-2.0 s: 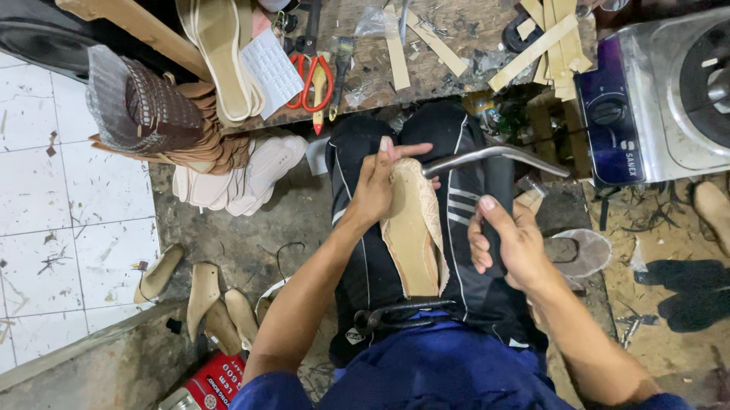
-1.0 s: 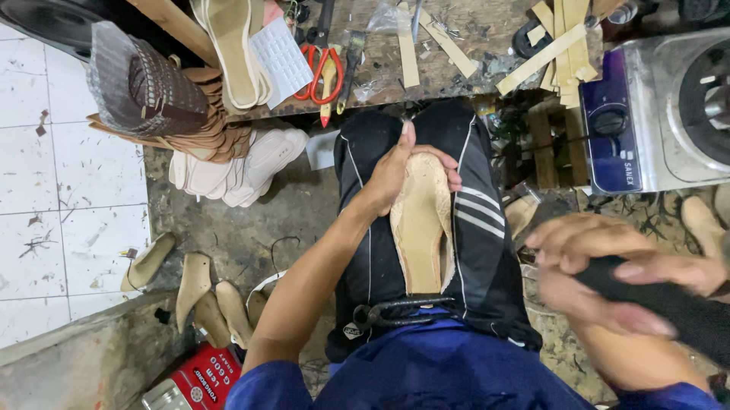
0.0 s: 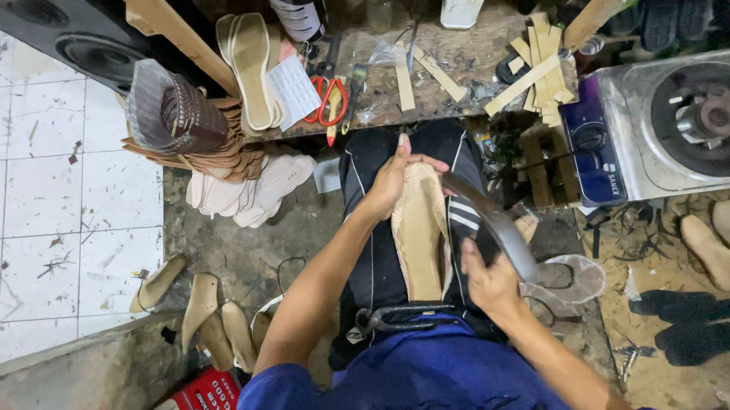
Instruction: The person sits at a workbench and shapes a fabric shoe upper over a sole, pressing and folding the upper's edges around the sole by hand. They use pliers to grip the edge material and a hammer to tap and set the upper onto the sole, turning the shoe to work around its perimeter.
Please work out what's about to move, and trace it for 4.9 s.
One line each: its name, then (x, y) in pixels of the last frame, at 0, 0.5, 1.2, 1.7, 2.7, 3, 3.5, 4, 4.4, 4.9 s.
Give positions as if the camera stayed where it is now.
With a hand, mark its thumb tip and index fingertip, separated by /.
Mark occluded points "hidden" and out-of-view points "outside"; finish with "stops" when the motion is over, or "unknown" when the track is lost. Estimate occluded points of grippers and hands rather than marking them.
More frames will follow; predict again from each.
beige fabric shoe on a wooden last: (421, 233) (424, 216) (450, 225) (485, 187) (456, 166) (427, 213) (443, 250) (426, 226) (420, 216) (433, 227)
black-handled hammer with curved metal head: (497, 235) (494, 327) stops
left hand: (401, 138)/(444, 168) (431, 204)/(426, 174) (431, 190)/(460, 124) (469, 161)/(443, 90) (398, 138)/(430, 109) (421, 235)/(418, 194) (432, 273)/(433, 226) (420, 251)/(418, 204) (413, 239)/(410, 198) (393, 214)/(420, 207)
right hand: (459, 237)/(460, 226) (511, 308)/(514, 301) (494, 240)/(462, 207) (477, 255)/(519, 242) (461, 246)/(498, 209) (465, 235)/(533, 163) (462, 234)/(523, 126) (494, 201)/(515, 149) (503, 230)/(501, 198) (451, 297)/(449, 296)

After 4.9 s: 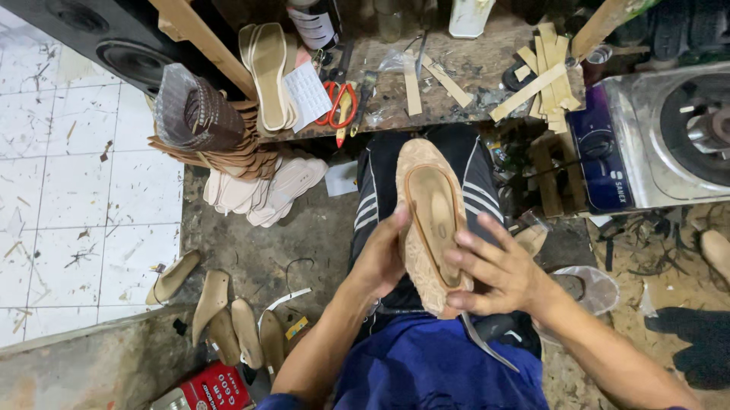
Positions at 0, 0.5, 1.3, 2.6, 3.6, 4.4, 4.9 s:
beige fabric shoe on a wooden last: (432, 225) (441, 204) (432, 205) (437, 218) (450, 221) (428, 222) (421, 244)
dark metal pliers: (394, 303) (394, 303) (416, 284) (461, 277) (456, 299) stops
left hand: (395, 212)/(423, 208) (452, 217)/(441, 146) (440, 200)/(431, 136) (435, 195)/(438, 154) (436, 224)/(446, 184) (425, 236)/(410, 207) (428, 263)/(375, 218)
right hand: (448, 293)/(443, 289) (444, 207)/(455, 147) (420, 295)/(425, 282) (447, 292)/(444, 280) (453, 223)/(460, 185) (458, 253)/(456, 216) (439, 264)/(454, 249)

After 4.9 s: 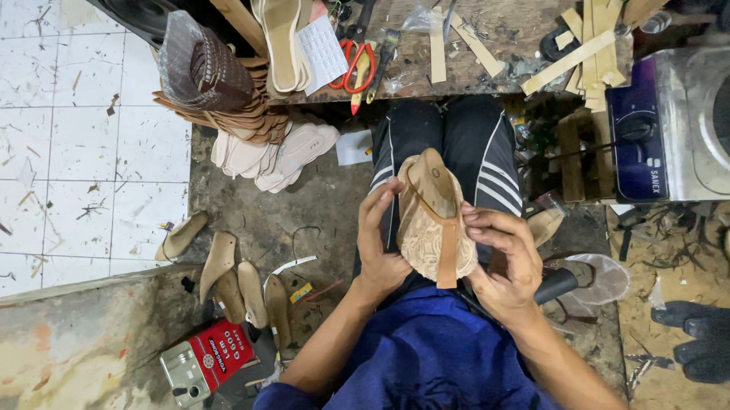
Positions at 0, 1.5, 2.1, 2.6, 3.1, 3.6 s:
beige fabric shoe on a wooden last: (437, 222) (450, 198) (449, 203) (446, 200) (460, 168) (455, 197)
left hand: (442, 242)/(390, 192) (465, 166)/(465, 124) (461, 177)/(463, 137) (463, 164)/(465, 121) (465, 198)/(438, 109) (466, 257)/(442, 158)
right hand: (454, 245)/(472, 230) (470, 127)/(457, 124) (462, 157)/(448, 156) (460, 154)/(448, 138) (478, 186)/(504, 139) (464, 209)/(477, 184)

